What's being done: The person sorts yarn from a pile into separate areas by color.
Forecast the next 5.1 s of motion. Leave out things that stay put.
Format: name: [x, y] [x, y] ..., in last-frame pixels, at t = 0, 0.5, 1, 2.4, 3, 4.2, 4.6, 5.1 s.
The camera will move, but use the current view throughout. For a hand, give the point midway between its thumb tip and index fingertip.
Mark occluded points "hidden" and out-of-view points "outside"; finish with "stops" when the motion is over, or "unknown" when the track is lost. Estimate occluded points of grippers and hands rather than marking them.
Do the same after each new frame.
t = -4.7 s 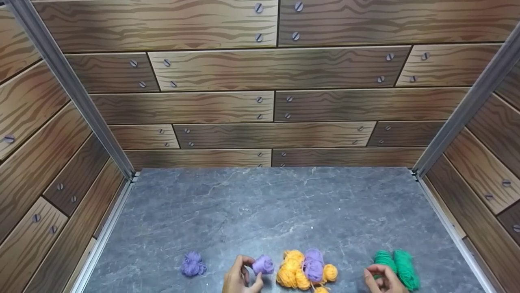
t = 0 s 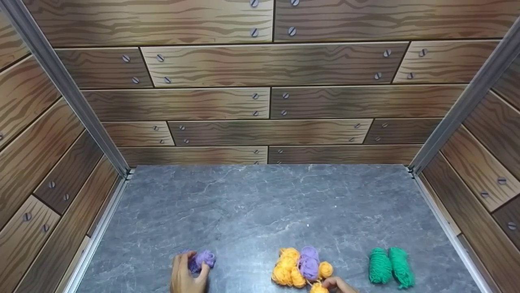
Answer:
small orange yarn ball: hidden hidden [323, 281] [316, 235] [312, 225] [299, 220] stops
left hand: [210, 258] [224, 258] [244, 262] [301, 271] [311, 270] [316, 268] [314, 269] [310, 269]

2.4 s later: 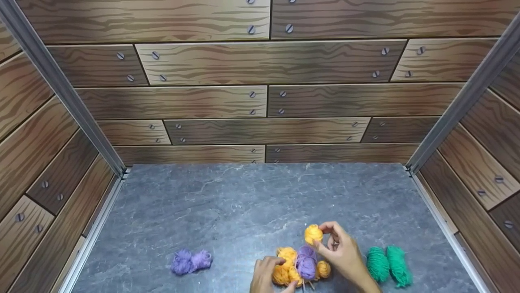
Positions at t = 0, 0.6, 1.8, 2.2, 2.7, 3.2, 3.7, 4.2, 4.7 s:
small orange yarn ball: [314, 234] [310, 225] [297, 219] [294, 220] stops
long purple yarn skein: [306, 263] [306, 263] [306, 263] [307, 260] [306, 260] [305, 259] [301, 253] [288, 245] [268, 244]
left hand: [298, 270] [308, 270] [313, 268] [311, 268] [307, 269] [305, 265] [300, 260] [287, 253] [268, 253]
right hand: [321, 237] [318, 227] [304, 218] [301, 220] [302, 221] [302, 220] [304, 219] [309, 219] [315, 228]

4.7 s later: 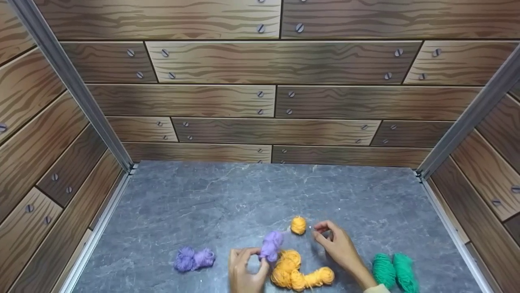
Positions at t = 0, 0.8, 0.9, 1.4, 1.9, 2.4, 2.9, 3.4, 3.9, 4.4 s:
long purple yarn skein: [271, 246] [231, 237] [227, 236] [206, 238] [194, 243] [192, 247] stops
thin orange yarn skein: [313, 279] [313, 279] [313, 279] [313, 279] [311, 280] [312, 285] [313, 287] [313, 281] [312, 271] [311, 256]
left hand: [271, 255] [231, 249] [227, 249] [207, 250] [196, 254] [193, 258] [198, 258] [199, 256] [198, 255] [207, 253]
right hand: [320, 232] [324, 253] [324, 256] [325, 270] [325, 276] [327, 281] [330, 281] [329, 277] [328, 268] [327, 257]

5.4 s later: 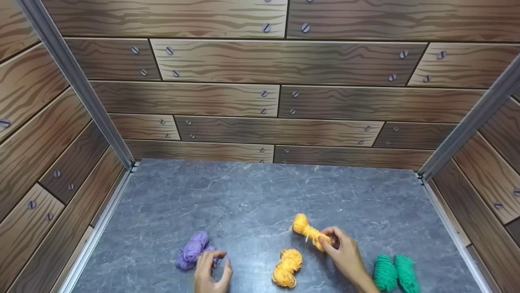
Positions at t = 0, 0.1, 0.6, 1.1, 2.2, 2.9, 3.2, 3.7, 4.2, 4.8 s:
thin orange yarn skein: [312, 233] [313, 229] [313, 220] [311, 217] [310, 223] stops
thick orange yarn skein: [287, 268] [287, 268] [287, 268] [287, 268] [287, 268] [284, 267] [282, 266] [277, 255] [275, 236] [278, 219]
left hand: [236, 257] [239, 259] [258, 262] [274, 265] [289, 274] [284, 275] [281, 273] [276, 264] [272, 246] [275, 228]
right hand: [326, 237] [326, 235] [328, 226] [325, 223] [322, 228] [329, 230] [329, 233] [326, 239] [323, 252] [320, 268]

